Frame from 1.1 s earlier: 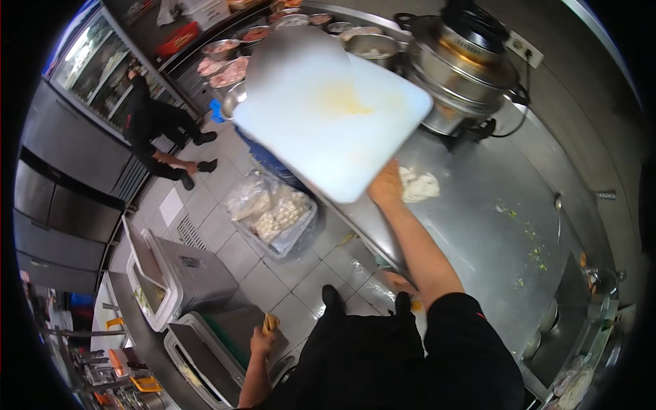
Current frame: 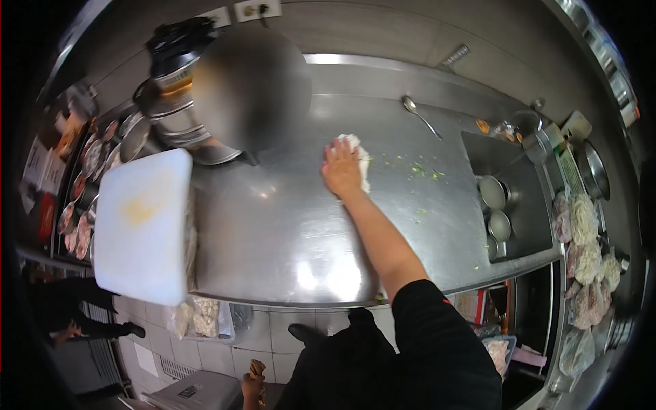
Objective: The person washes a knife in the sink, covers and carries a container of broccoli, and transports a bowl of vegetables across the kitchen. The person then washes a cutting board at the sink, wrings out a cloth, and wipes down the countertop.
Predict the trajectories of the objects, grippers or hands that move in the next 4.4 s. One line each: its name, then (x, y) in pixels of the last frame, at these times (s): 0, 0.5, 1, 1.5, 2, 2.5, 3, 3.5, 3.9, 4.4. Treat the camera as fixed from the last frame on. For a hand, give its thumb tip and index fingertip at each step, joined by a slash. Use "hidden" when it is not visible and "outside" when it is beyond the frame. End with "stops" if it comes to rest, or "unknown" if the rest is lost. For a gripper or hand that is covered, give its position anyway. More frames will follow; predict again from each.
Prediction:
white cloth: (353, 161) (487, 189) (221, 270) (388, 286) (505, 225) (288, 264) (502, 211) (254, 267) (318, 166) (478, 169)
yellow cloth: (256, 371) (289, 337) (249, 374) (263, 381) (298, 351) (286, 361) (293, 348) (275, 363) (288, 380) (258, 241)
left hand: (262, 375)/(255, 375) (291, 344)/(279, 341) (259, 376)/(250, 373) (268, 382)/(259, 380) (298, 355)/(284, 349) (289, 361)/(279, 359) (295, 347)/(285, 349) (285, 364)/(275, 364) (293, 379)/(285, 384) (271, 269)/(245, 248)
right hand: (325, 162)/(328, 144) (491, 187)/(490, 184) (213, 288)/(202, 276) (388, 307)/(381, 303) (509, 226)/(508, 226) (304, 282)/(291, 265) (500, 206)/(502, 202) (248, 291)/(233, 281) (302, 177)/(301, 160) (479, 174)/(478, 165)

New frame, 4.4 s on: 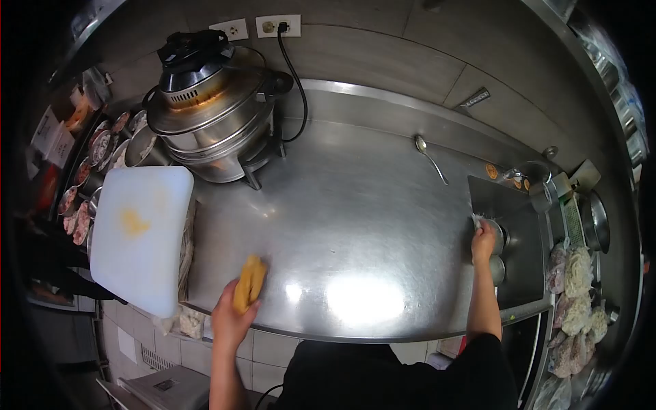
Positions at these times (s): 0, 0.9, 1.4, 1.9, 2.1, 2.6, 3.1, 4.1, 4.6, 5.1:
white cloth: (479, 221) (355, 159) (436, 174) (444, 179) (383, 210) (488, 190) (328, 154) (269, 283) (450, 271) (511, 304)
yellow cloth: (249, 283) (328, 222) (328, 222) (328, 222) (328, 222) (328, 222) (281, 231) (231, 328) (348, 305) (386, 305)
metal spoon: (429, 157) (429, 157) (447, 145) (409, 127) (403, 141) (396, 151) (391, 154) stops
left hand: (260, 303)/(237, 279) (427, 163)/(433, 156) (447, 143)/(449, 142) (411, 130)/(414, 124) (406, 141)/(408, 137) (398, 150)/(396, 148) (301, 232)/(289, 213) (230, 335)/(219, 316) (361, 289)/(358, 267) (416, 318)/(410, 306)
right hand: (479, 227)/(479, 217) (347, 177)/(348, 160) (423, 156)/(426, 146) (442, 187)/(439, 181) (375, 215)/(367, 203) (492, 197)/(491, 188) (324, 151)/(319, 138) (287, 299)/(272, 283) (452, 277)/(447, 266) (516, 301)/(514, 302)

